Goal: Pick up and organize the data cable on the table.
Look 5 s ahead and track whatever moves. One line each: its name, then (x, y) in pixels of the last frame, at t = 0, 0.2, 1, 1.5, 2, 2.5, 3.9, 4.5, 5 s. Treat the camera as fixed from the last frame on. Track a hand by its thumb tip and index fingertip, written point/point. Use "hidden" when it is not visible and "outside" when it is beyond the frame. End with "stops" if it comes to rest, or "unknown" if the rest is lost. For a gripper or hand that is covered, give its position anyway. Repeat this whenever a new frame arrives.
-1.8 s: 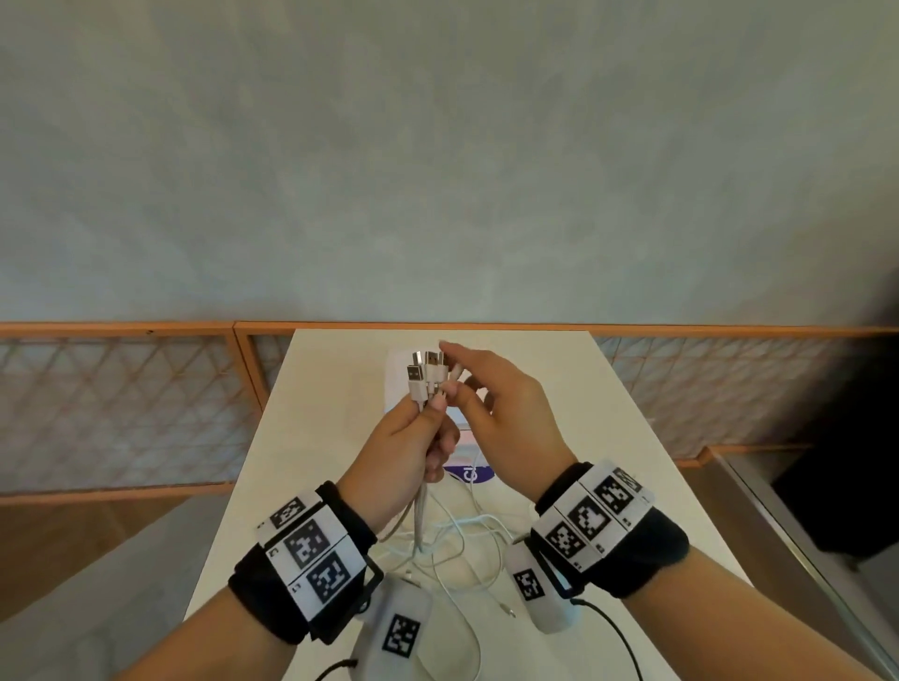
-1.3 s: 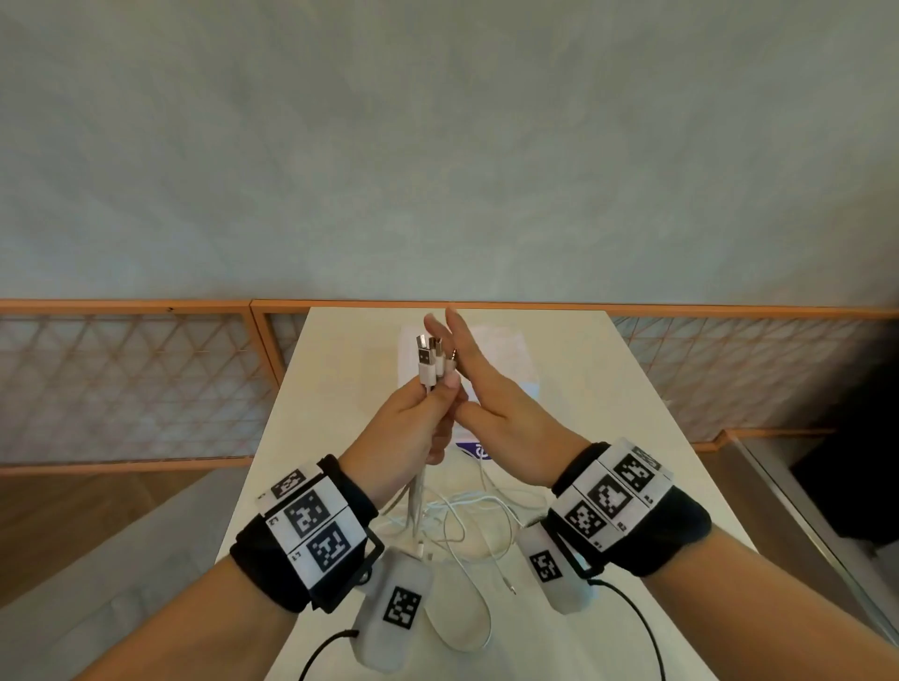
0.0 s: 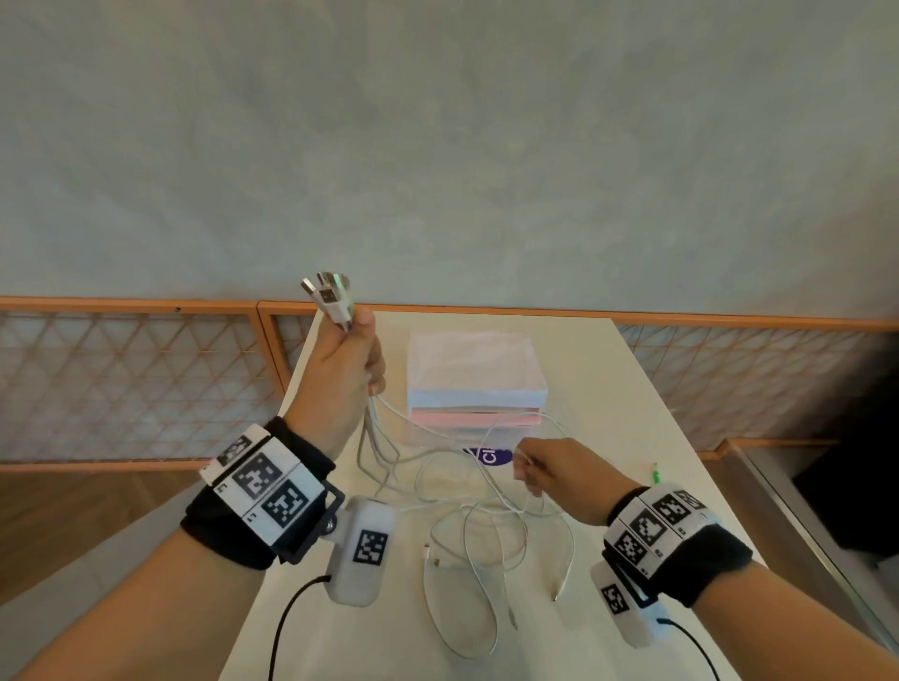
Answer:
bunch of white data cables: (414, 470) (408, 465) (416, 473) (423, 478) (411, 490) (418, 494) (424, 495) (428, 480) (460, 475)
left hand: (365, 310)/(365, 323) (330, 288)/(330, 304) (364, 320)/(357, 337) (364, 350)/(355, 360) (358, 368)/(343, 378) (360, 375)/(350, 383) (374, 384)/(368, 393) (404, 367)/(416, 387) (460, 377)/(466, 405)
right hand: (523, 464)/(525, 481) (576, 442)/(563, 461) (554, 480)/(550, 454) (469, 588)/(468, 569) (487, 572)/(481, 557) (515, 554)/(489, 531) (513, 570)/(516, 559) (527, 410)/(524, 408) (454, 414)/(473, 419)

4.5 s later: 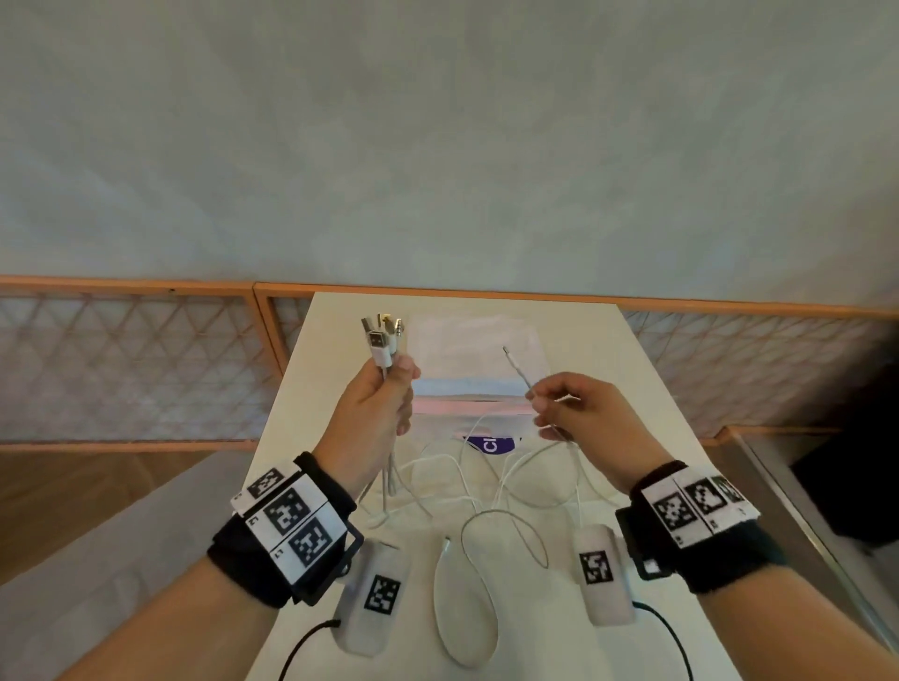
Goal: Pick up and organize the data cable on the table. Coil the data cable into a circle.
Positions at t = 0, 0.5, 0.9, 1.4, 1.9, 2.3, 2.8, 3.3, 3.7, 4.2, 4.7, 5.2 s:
bunch of white data cables: (428, 475) (462, 472) (454, 480) (460, 467) (461, 470) (465, 475) (442, 485) (391, 476) (392, 436) (416, 416) (420, 435) (484, 474)
left hand: (405, 356)/(417, 378) (464, 368)/(470, 398) (413, 327)/(415, 372) (355, 296)/(363, 341) (345, 309)/(347, 352) (352, 310)/(355, 356) (332, 312)/(336, 356) (353, 331)/(359, 346) (342, 310)/(345, 342) (292, 274)/(294, 302) (329, 302)/(332, 326) (515, 440)/(517, 445)
right hand: (533, 402)/(531, 400) (457, 407)/(476, 413) (521, 472)/(520, 492) (671, 385)/(658, 407) (701, 356)/(675, 374) (705, 335)/(689, 312) (629, 465)/(604, 431) (498, 399)/(485, 384) (388, 459)/(413, 470) (517, 441)/(530, 452) (555, 417)/(572, 434) (500, 427)/(500, 432)

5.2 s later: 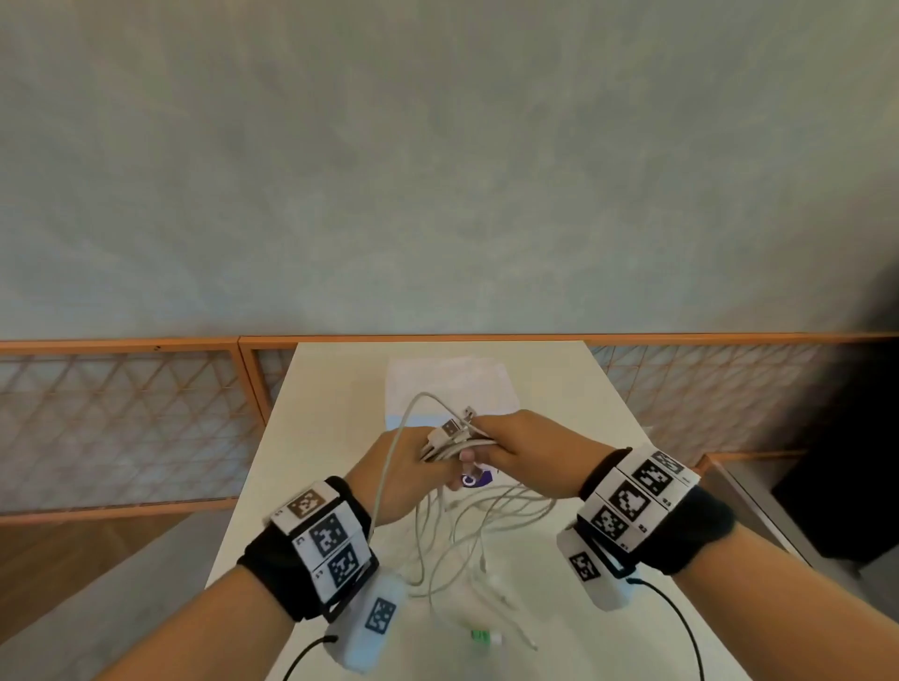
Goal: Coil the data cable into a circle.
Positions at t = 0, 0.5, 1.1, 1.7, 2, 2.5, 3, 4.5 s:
bunch of white data cables: (449, 491) (449, 498) (426, 415) (437, 428) (420, 510) (392, 455) (403, 433) (461, 429)
left hand: (475, 458)/(477, 462) (467, 408)/(459, 451) (383, 353)/(375, 374) (341, 370)/(361, 362) (348, 358)/(368, 358) (369, 367)/(387, 363) (339, 354)/(352, 341) (502, 428)/(507, 464)
right hand: (462, 448)/(464, 455) (462, 461)/(477, 463) (509, 443)/(522, 455) (606, 421)/(600, 422) (569, 433)/(536, 412) (378, 458)/(384, 477) (425, 459)/(448, 467) (472, 325)/(461, 349)

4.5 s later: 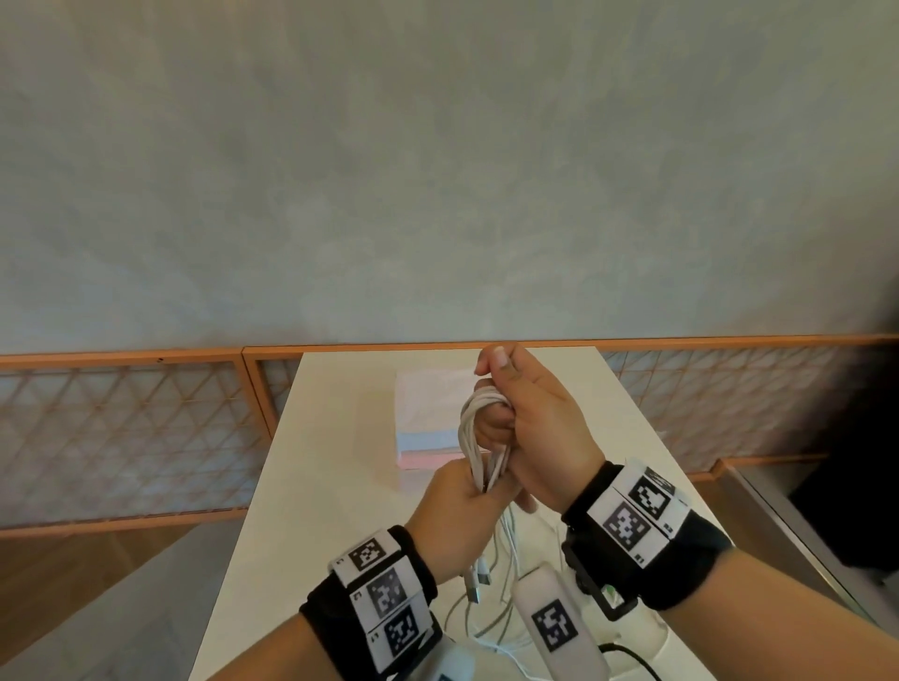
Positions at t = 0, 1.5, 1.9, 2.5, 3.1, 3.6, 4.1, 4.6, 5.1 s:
bunch of white data cables: (485, 463) (414, 433) (399, 424) (448, 465) (451, 473) (445, 453) (478, 469) (493, 479) (465, 483)
left hand: (528, 459)/(534, 499) (398, 358)/(413, 392) (366, 363)/(369, 372) (461, 414)/(470, 448) (485, 461)/(481, 461) (467, 460)/(436, 498) (495, 463)/(468, 510) (505, 448)/(509, 503) (492, 473)/(489, 495)
right hand: (495, 351)/(485, 378) (493, 492)/(508, 516) (504, 518)/(511, 534) (462, 442)/(463, 473) (468, 444)/(473, 443) (502, 422)/(519, 425) (504, 373)/(511, 407) (523, 396)/(476, 424) (479, 422)/(467, 452)

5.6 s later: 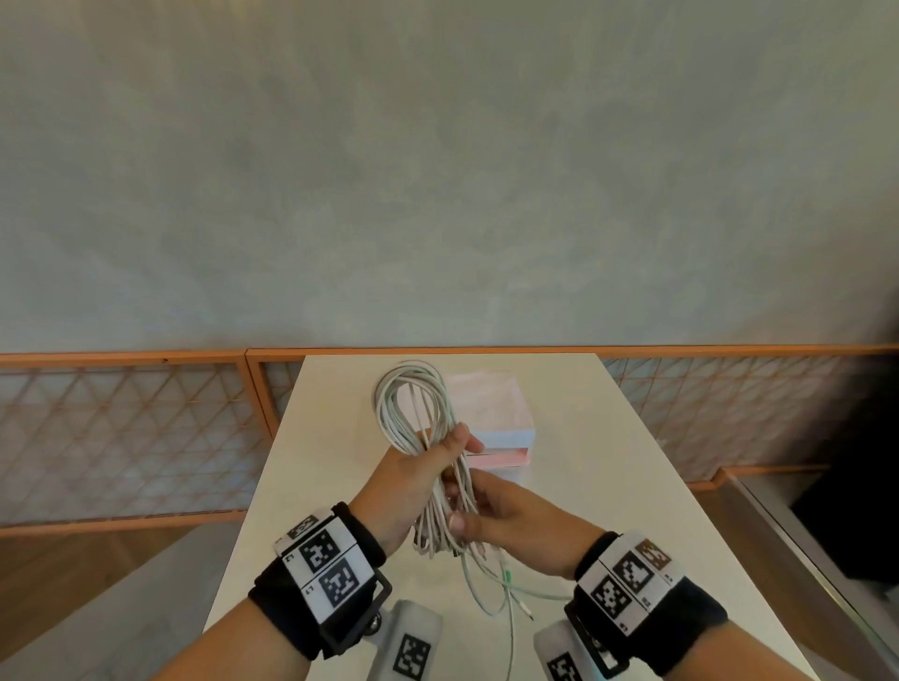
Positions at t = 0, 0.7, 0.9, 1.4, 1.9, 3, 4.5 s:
bunch of white data cables: (433, 456) (422, 442) (415, 438) (357, 414) (402, 451) (445, 538) (454, 512)
left hand: (467, 423)/(484, 448) (459, 414)/(477, 433) (446, 400)/(455, 432) (356, 365)/(363, 394) (419, 399)/(402, 391) (488, 514)/(472, 519) (493, 474)/(500, 482)
right hand: (434, 513)/(425, 486) (436, 526)/(438, 494) (437, 518)/(431, 467) (480, 525)/(474, 518) (477, 512)/(456, 511) (478, 463)/(455, 468) (502, 448)/(480, 446)

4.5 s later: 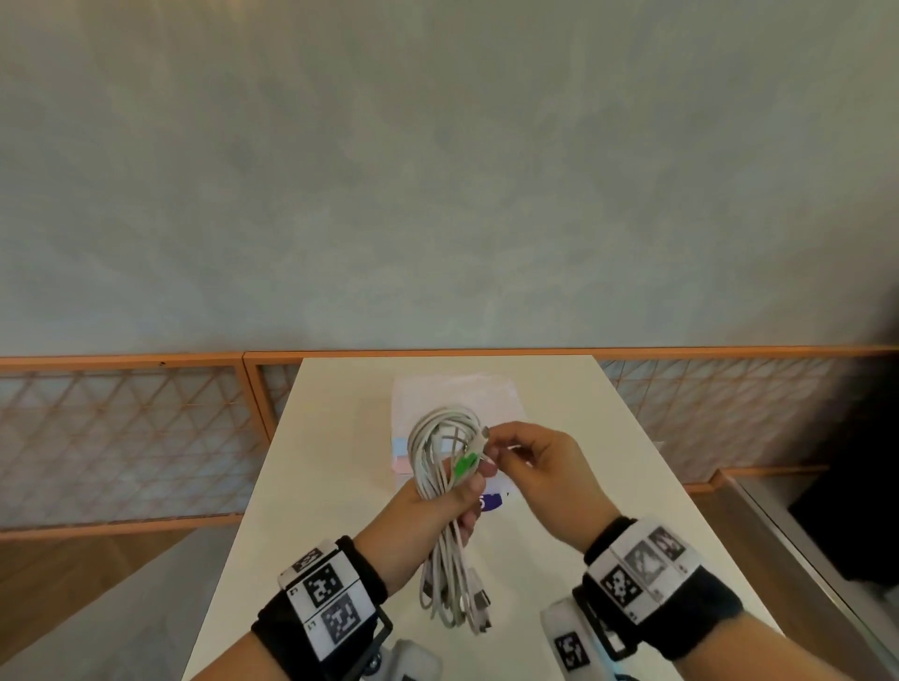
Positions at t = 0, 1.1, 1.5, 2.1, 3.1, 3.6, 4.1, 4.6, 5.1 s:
bunch of white data cables: (449, 513) (463, 534) (446, 490) (431, 469) (417, 467) (458, 516) (463, 502) (445, 520) (453, 546)
left hand: (487, 475)/(495, 482) (502, 528)/(505, 536) (473, 454)/(485, 473) (454, 446)/(479, 440) (456, 454)/(473, 450) (491, 555)/(479, 443) (454, 514)/(430, 511) (430, 522)/(415, 511) (429, 543)/(414, 528)
right hand: (497, 449)/(475, 447) (432, 461)/(468, 459) (423, 520)/(458, 427) (444, 521)/(421, 446) (440, 501)/(447, 445) (474, 514)/(460, 485) (477, 520)/(482, 482) (434, 547)/(437, 485) (445, 541)/(431, 546)

